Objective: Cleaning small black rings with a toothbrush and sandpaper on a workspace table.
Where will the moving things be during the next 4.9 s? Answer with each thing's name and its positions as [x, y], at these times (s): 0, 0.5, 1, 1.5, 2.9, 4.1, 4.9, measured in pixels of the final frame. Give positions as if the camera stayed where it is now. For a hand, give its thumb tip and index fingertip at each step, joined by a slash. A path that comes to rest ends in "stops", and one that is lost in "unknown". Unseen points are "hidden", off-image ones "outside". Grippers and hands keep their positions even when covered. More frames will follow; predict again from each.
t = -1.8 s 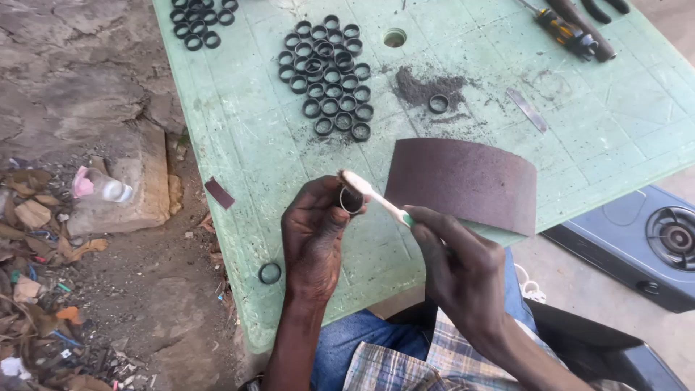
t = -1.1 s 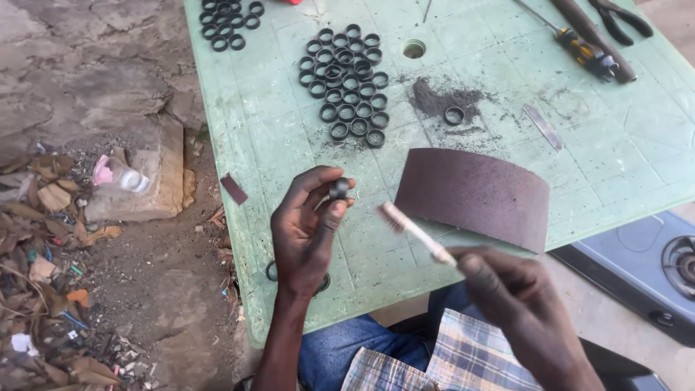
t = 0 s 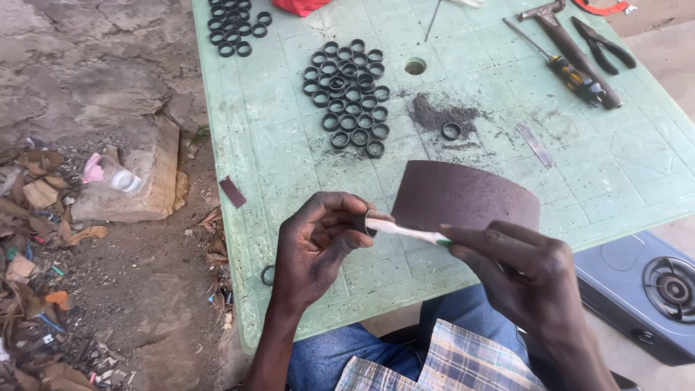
white and green toothbrush: [419, 235] [435, 244] [384, 231] [399, 232] [390, 243] [396, 253] [451, 225]
small black ring: [367, 224] [350, 216] [348, 212] [334, 216] [304, 218] [246, 41] [278, 34]
left hand: [369, 237]/[362, 209] [352, 231]/[340, 211] [345, 230]/[331, 200] [338, 231]/[316, 179] [306, 220]/[311, 195] [237, 41]/[232, 49] [315, 268]/[285, 248]
right hand: [460, 251]/[449, 228] [473, 259]/[442, 265] [416, 251]/[406, 241] [438, 246]/[427, 238] [419, 268]/[411, 253] [418, 261]/[414, 254] [483, 250]/[465, 241]

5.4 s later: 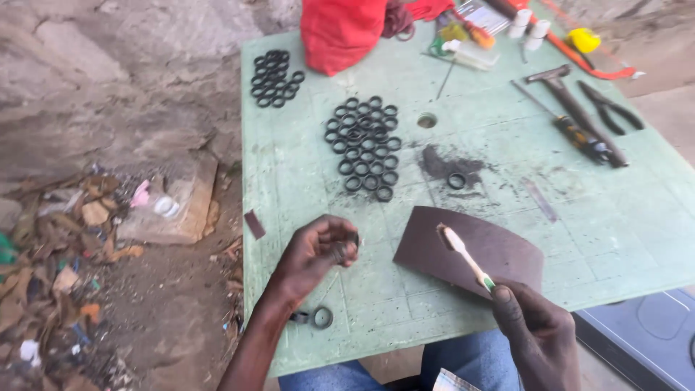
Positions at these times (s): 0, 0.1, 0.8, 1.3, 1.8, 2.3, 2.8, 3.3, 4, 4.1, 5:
white and green toothbrush: [474, 265] [472, 266] [430, 237] [434, 233] [442, 243] [437, 231] [451, 238] [416, 264] [410, 236] [398, 245] [388, 269]
small black ring: [354, 242] [368, 225] [390, 217] [393, 215] [379, 207] [397, 221] [389, 211] [379, 213] [379, 214] [383, 215] [357, 208]
left hand: [354, 246]/[354, 233] [361, 227]/[370, 213] [388, 221]/[392, 203] [391, 220]/[397, 201] [373, 213]/[376, 191] [396, 225]/[405, 210] [388, 216]/[388, 197] [375, 222]/[368, 202] [373, 224]/[369, 198] [375, 225]/[372, 201] [346, 214]/[351, 196]
right hand: [498, 294]/[488, 285] [499, 295]/[491, 281] [459, 257]/[445, 242] [465, 254]/[451, 240] [471, 252]/[442, 250] [470, 253]/[447, 239] [480, 257]/[461, 250] [451, 276]/[427, 279] [433, 262]/[431, 243] [421, 270]/[420, 254] [413, 298]/[406, 289]

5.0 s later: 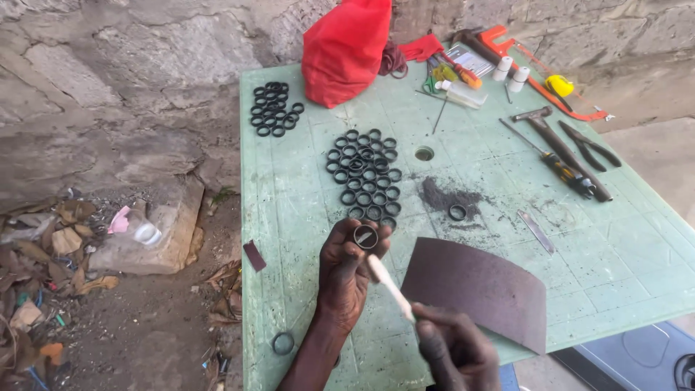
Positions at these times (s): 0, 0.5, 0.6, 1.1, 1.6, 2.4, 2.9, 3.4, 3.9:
white and green toothbrush: [399, 299] [427, 272] [417, 274] [432, 260] [446, 260] [416, 255] [418, 265] [450, 273] [424, 262]
small black ring: [365, 237] [372, 228] [379, 237] [394, 241] [379, 235] [382, 234] [375, 229] [380, 238] [386, 245]
left hand: [360, 244]/[362, 225] [351, 232]/[363, 228] [365, 241]/[370, 235] [383, 249]/[389, 245] [371, 243]/[379, 238] [382, 244]/[381, 246] [375, 239]/[380, 242] [369, 245]/[382, 233] [378, 248]/[383, 249]
right hand: [426, 330]/[418, 320] [449, 307]/[444, 289] [439, 307]/[438, 289] [455, 284]/[451, 267] [473, 278]/[457, 272] [438, 278]/[435, 261] [445, 294]/[440, 276] [469, 296]/[467, 278] [453, 284]/[443, 270]

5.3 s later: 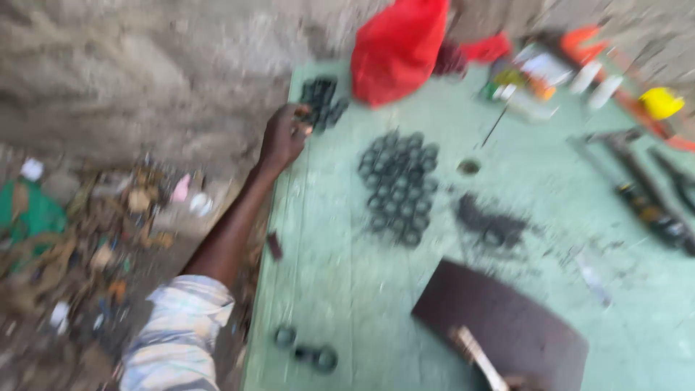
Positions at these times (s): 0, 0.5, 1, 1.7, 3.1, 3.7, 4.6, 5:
white and green toothbrush: hidden [489, 352] [456, 363] [435, 279] [434, 301] [436, 295] [419, 310] [432, 311]
small black ring: [305, 354] [330, 322] [358, 284] [393, 265] [382, 278] [384, 277] [386, 280] [375, 279]
left hand: [307, 128]/[305, 109] [300, 378]/[318, 357] [334, 315]/[353, 282] [380, 264]/[399, 261] [396, 282]/[401, 262] [388, 275]/[391, 255] [392, 286]/[389, 259] [371, 277]/[377, 256]

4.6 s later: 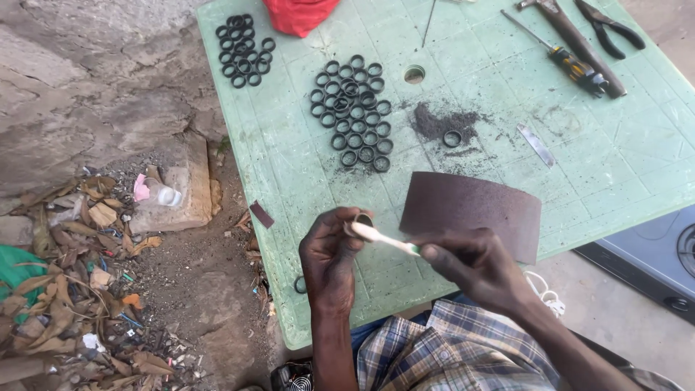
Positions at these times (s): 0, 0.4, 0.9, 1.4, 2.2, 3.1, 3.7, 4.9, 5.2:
white and green toothbrush: [397, 244] [409, 239] [413, 228] [386, 235] [381, 227] [373, 241] [444, 209] [423, 223] [385, 245]
small black ring: [362, 225] [348, 226] [338, 230] [337, 230] [336, 228] [317, 229] [217, 85] hidden hidden
small black ring: [300, 285] [300, 285] [300, 285] [300, 285] [300, 285] [300, 285] [300, 285] [299, 280] [331, 249]
left hand: [366, 235]/[356, 211] [346, 235]/[345, 212] [331, 243]/[337, 215] [320, 235]/[328, 220] [326, 241]/[321, 210] [310, 243]/[314, 221] [224, 91]/[207, 68] [298, 295]/[292, 270] [329, 260]/[321, 232]
right hand: [435, 245]/[422, 243] [444, 241]/[433, 235] [436, 232]/[425, 223] [417, 242]/[407, 237] [416, 235]/[407, 224] [409, 244]/[401, 235] [472, 223]/[466, 208] [444, 235]/[441, 221] [421, 246]/[407, 231]

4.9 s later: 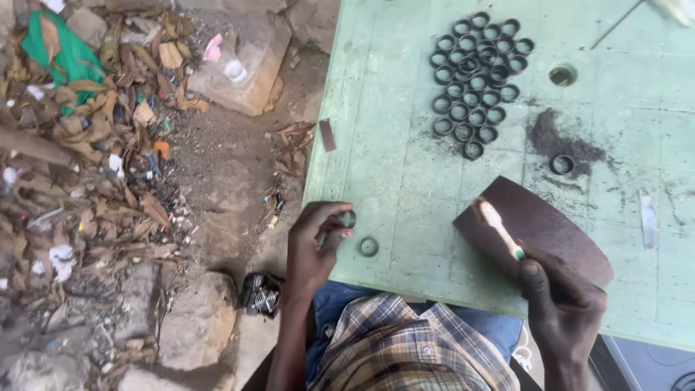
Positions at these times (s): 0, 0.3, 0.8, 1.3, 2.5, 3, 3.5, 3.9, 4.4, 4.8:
white and green toothbrush: [507, 239] [467, 242] [471, 227] [473, 228] [467, 221] [464, 239] [443, 248] [438, 246] [454, 237] [473, 247]
small black ring: [345, 218] [402, 210] [423, 202] [428, 204] [417, 205] [418, 212] [418, 206] [414, 193] [401, 192] [416, 201]
left hand: [341, 232]/[349, 207] [403, 223]/[405, 191] [427, 216]/[431, 188] [428, 214]/[429, 193] [418, 219]/[425, 191] [421, 223]/[427, 199] [414, 212]/[419, 188] [410, 205]/[410, 178] [392, 202]/[403, 182] [406, 211]/[412, 182]
right hand: [525, 263]/[527, 248] [505, 264]/[501, 242] [504, 252]/[492, 232] [518, 258]/[503, 234] [511, 254]/[494, 227] [494, 264]/[487, 244] [480, 269]/[460, 263] [467, 274]/[450, 266] [472, 267]/[464, 252] [489, 274]/[483, 257]

